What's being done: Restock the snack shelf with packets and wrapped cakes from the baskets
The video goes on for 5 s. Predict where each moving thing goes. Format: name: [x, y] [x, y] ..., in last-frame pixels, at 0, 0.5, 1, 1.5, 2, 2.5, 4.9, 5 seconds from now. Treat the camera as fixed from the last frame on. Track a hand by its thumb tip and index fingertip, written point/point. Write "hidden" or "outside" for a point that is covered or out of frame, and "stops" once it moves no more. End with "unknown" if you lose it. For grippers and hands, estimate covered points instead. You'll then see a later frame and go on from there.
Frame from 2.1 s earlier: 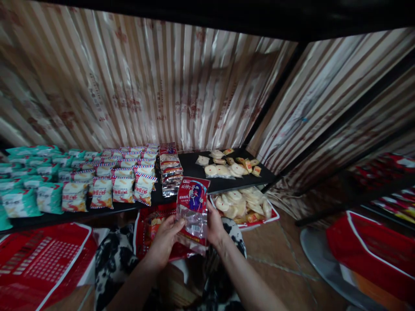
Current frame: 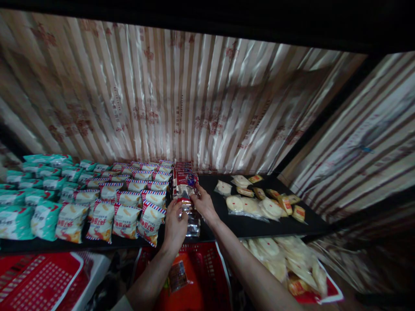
left hand: [184, 213]/[184, 201] [182, 213]/[182, 201] [185, 217]/[182, 201] [183, 217]/[183, 203] [184, 217]/[182, 203] [185, 232]/[186, 214] [187, 183]/[186, 178] [187, 183]/[185, 177]
right hand: [193, 194]/[194, 184] [192, 194]/[191, 187] [177, 188]/[177, 180] [175, 190]/[176, 181] [177, 188]/[178, 179] [177, 187]/[179, 177] [193, 181]/[188, 177] [192, 181]/[187, 177]

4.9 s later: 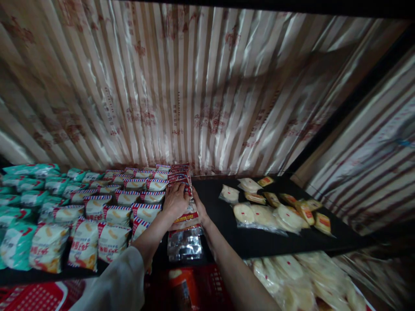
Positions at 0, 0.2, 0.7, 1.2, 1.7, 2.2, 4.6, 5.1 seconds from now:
red and silver snack packet: [183, 199] [182, 199] [181, 199] [180, 197] [179, 189] [177, 189] [170, 203] [170, 203]
red and silver snack packet: [182, 295] [182, 295] [182, 295] [182, 295] [182, 295] [182, 295] [177, 298] outside
right hand: [193, 189]/[187, 184] [192, 189]/[187, 184] [194, 189]/[190, 184] [203, 203]/[198, 198] [192, 186]/[188, 181] [177, 178]/[176, 182] [172, 310]/[172, 310] [184, 293]/[186, 299]

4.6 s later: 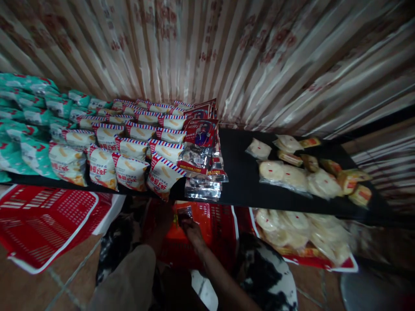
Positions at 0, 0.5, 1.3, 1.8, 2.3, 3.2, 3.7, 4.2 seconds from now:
red and silver snack packet: [185, 216] [193, 228] [194, 258] [204, 291] [232, 239] [211, 128] [209, 110] [218, 115]
right hand: [183, 224]/[183, 223] [194, 217]/[195, 220] [236, 266]/[227, 261] outside/[210, 308] [263, 269]/[237, 240] [218, 132]/[219, 124] [214, 112]/[222, 97] [225, 117]/[225, 113]

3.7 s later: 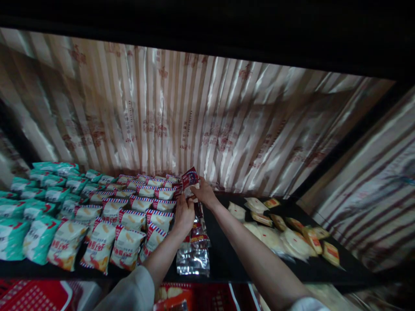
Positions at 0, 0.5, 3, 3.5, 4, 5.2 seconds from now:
red and silver snack packet: [189, 185] [196, 188] [196, 196] [196, 198] [190, 200] [184, 199]
red and silver snack packet: hidden hidden [244, 227] [244, 227] [244, 227] [222, 216]
left hand: [190, 201]/[189, 193] [197, 208]/[190, 198] [212, 210]/[212, 213] [221, 221]/[209, 206] [213, 232]/[203, 213] [209, 232]/[202, 214]
right hand: [192, 187]/[196, 177] [200, 190]/[200, 186] [203, 196]/[204, 199] unknown

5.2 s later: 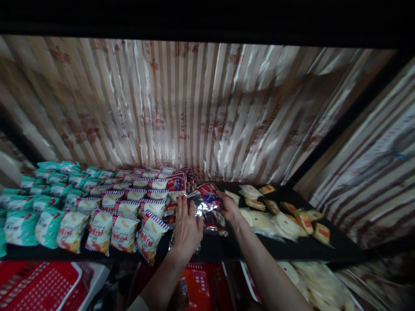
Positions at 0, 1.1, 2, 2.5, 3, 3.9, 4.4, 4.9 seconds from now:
red and silver snack packet: [176, 187] [176, 187] [176, 187] [189, 197] [186, 196] [181, 196] [184, 194] [184, 194]
red and silver snack packet: [209, 200] [204, 210] [235, 206] [229, 220] stops
left hand: [199, 216]/[193, 201] [203, 223]/[194, 208] [199, 229]/[194, 214] [197, 229]/[193, 215] [197, 228]/[191, 214] [190, 229]/[185, 211] [196, 218]/[191, 207] [194, 214]/[189, 201]
right hand: [215, 191]/[217, 193] [180, 179]/[184, 178] [233, 195]/[232, 195] [197, 210]/[196, 194] [212, 204]/[213, 195] [188, 193]/[191, 190] [197, 192]/[187, 199] [195, 191]/[193, 190]

